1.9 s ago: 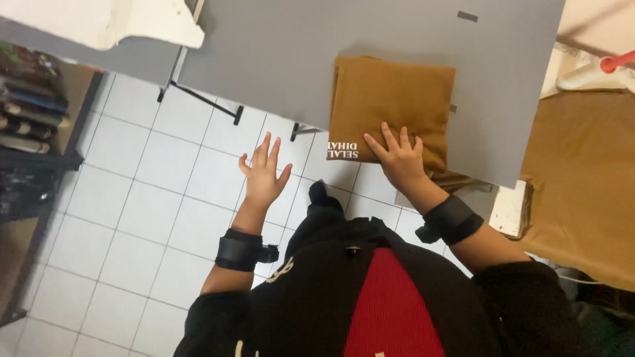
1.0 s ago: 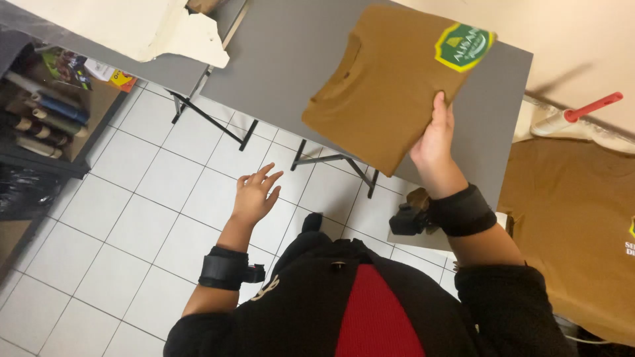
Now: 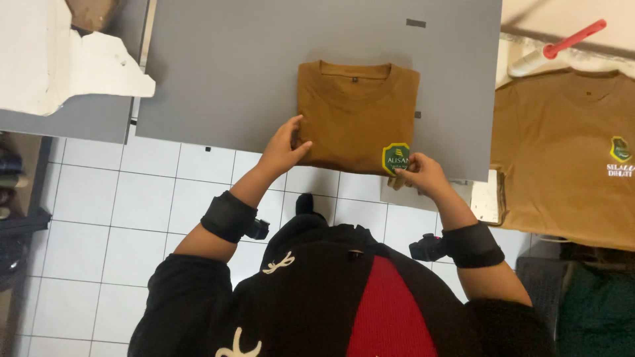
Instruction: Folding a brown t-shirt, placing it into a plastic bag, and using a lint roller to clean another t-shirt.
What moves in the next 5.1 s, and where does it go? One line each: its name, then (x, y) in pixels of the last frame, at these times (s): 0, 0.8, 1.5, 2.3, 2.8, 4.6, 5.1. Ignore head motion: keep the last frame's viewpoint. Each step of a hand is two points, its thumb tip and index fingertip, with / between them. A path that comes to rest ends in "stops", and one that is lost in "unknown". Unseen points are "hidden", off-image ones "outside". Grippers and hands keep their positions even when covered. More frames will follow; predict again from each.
folded brown t-shirt: (357, 117) (365, 116) (357, 110) (352, 129) (411, 65) stops
left hand: (309, 144)/(299, 116) (323, 57)/(322, 51) (299, 137)/(285, 141) (299, 170)/(285, 152) (206, 211)/(192, 203) (1, 155)/(15, 165) outside
right hand: (401, 166)/(410, 162) (427, 106)/(433, 108) (403, 157)/(402, 155) (338, 194)/(339, 166) (370, 155)/(369, 130) unknown

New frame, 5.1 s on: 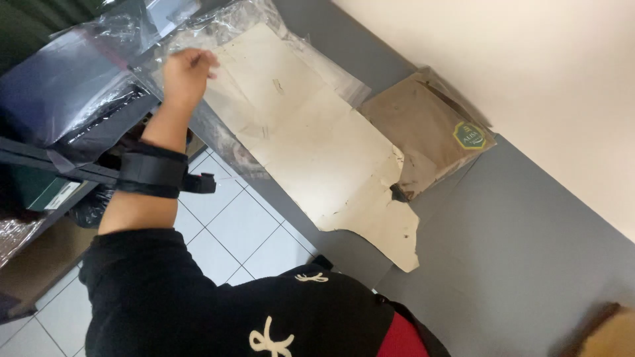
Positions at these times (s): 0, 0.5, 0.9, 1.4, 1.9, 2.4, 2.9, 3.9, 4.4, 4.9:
clear plastic bag: (208, 64) (293, 43) (420, 107) (477, 303) (438, 314) (431, 332) (480, 311) (437, 283) (438, 292) (460, 327)
left hand: (209, 55)/(212, 60) outside (439, 120)/(436, 119) outside/(513, 356) (404, 292)/(385, 225) (387, 276)/(398, 254) (440, 242)/(443, 243) (370, 267)/(389, 254) (381, 247)/(387, 245) (436, 256)/(442, 240)

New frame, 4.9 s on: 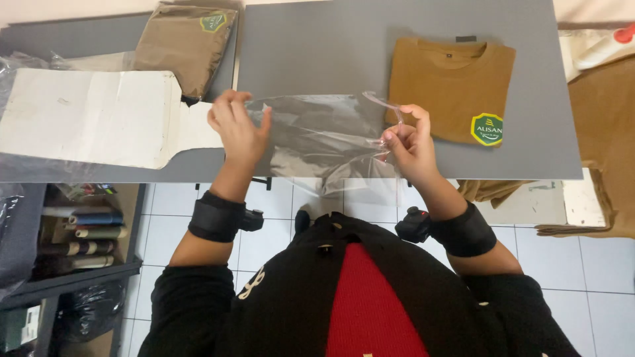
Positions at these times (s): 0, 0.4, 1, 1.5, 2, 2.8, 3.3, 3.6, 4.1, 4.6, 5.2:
clear plastic bag: (325, 141) (324, 154) (324, 155) (290, 91) (315, 111) (342, 131) (338, 148) (337, 142) (336, 137) (339, 139) (323, 138)
left hand: (267, 111)/(250, 94) (357, 144)/(362, 145) (310, 165)/(304, 165) (279, 152)/(254, 112) (267, 154)/(264, 136) (272, 146)/(279, 138) (294, 196)/(285, 160) (285, 169)/(281, 154) (281, 154)/(277, 146) (274, 143)/(270, 139) (278, 147)/(263, 127)
right hand: (387, 135)/(402, 111) (374, 144)/(388, 124) (378, 128)/(361, 122) (346, 80)/(308, 48) (355, 139)/(360, 105) (412, 149)/(389, 154) (392, 165)/(392, 159) (386, 163)/(387, 142) (386, 164)/(374, 157) (391, 163)/(379, 152) (357, 182)/(347, 144)

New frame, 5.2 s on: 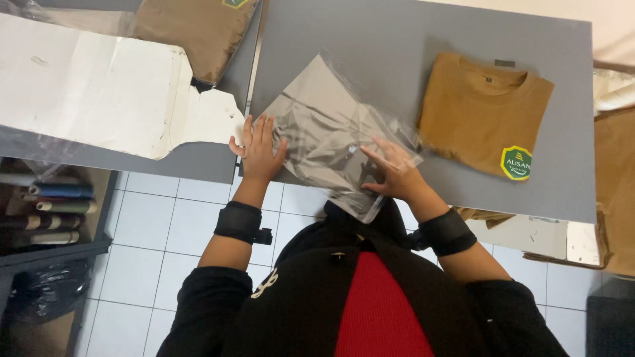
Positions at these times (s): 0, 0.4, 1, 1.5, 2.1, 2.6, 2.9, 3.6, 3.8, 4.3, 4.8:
folded brown t-shirt: (484, 115) (484, 115) (484, 115) (484, 115) (484, 115) (495, 131) (492, 169) (500, 171) (491, 177) (514, 194) (514, 187)
clear plastic bag: (332, 137) (345, 113) (338, 113) (346, 128) (337, 125) (329, 125) (328, 134) (327, 133) (321, 123) stops
left hand: (284, 142)/(271, 118) (289, 147)/(278, 123) (283, 141)/(270, 130) (300, 162)/(304, 141) (296, 155)/(290, 132) (297, 160)/(282, 131) (294, 161)/(280, 130) (291, 177)/(295, 166) (348, 195)/(361, 180) (402, 221)/(446, 185) (428, 200)/(462, 195)
right hand: (365, 187)/(361, 148) (351, 187)/(355, 128) (353, 161)/(356, 117) (350, 188)/(355, 134) (376, 196)/(370, 174) (433, 183)/(445, 154) (450, 221)/(456, 199) (478, 232)/(477, 211) (501, 231)/(496, 211) (517, 227)/(526, 215) (525, 217)/(527, 198)

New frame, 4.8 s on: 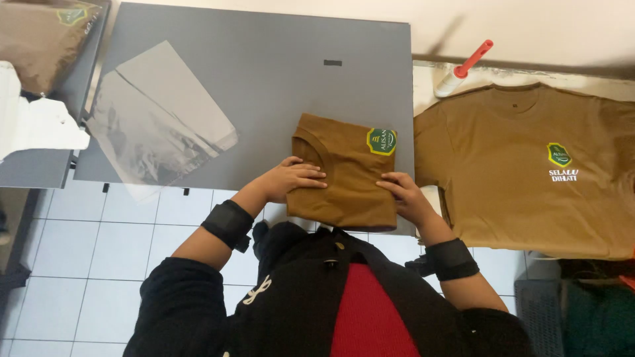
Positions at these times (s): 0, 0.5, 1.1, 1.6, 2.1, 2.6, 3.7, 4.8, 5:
folded brown t-shirt: (343, 173) (355, 154) (352, 158) (355, 168) (365, 190) (271, 200) (156, 233) (195, 148) (218, 136)
clear plastic bag: (159, 119) (159, 119) (159, 119) (159, 119) (159, 119) (159, 119) (124, 130) (114, 98) (141, 74)
left hand: (297, 194)/(325, 186) (317, 148)/(317, 147) (313, 132)/(302, 142) (324, 141)/(312, 143) (339, 181)/(347, 165) (237, 201)/(226, 148) (153, 171)/(151, 169) (153, 135)/(150, 133) (190, 123)/(186, 122)
right hand: (383, 201)/(379, 183) (401, 162)/(400, 168) (397, 164)/(389, 149) (394, 169)/(392, 161) (356, 199)/(379, 149) (304, 197)/(314, 185) (215, 216)/(229, 199) (229, 117)/(236, 115) (247, 108)/(250, 110)

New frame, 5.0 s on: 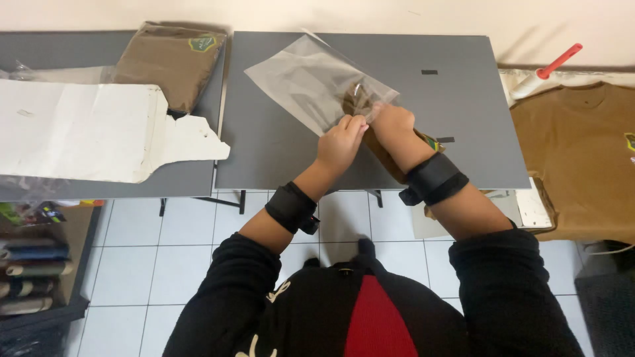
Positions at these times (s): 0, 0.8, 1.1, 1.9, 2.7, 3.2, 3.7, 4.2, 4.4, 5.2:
folded brown t-shirt: (382, 137) (381, 124) (381, 128) (377, 145) (375, 161) (382, 162) (390, 161) (386, 161) (384, 161) (383, 152)
clear plastic bag: (317, 84) (324, 86) (332, 86) (325, 101) (327, 142) (316, 175) (318, 190) (316, 184) (318, 178) (334, 140)
left hand: (366, 125)/(361, 124) (373, 110)/(368, 108) (366, 122)/(363, 119) (372, 153)/(368, 152) (359, 137)/(357, 116) (326, 124)/(323, 120) (367, 124)/(360, 124) (378, 125)/(374, 123) (376, 116)/(371, 110) (338, 192)/(350, 146)
right hand: (380, 115)/(381, 117) (364, 131)/(363, 116) (353, 143)/(339, 135) (343, 169)/(327, 166) (382, 165)/(350, 135) (367, 160)/(353, 128) (379, 169)/(351, 125) (351, 166)/(335, 138) (347, 158)/(332, 135) (401, 155)/(401, 123)

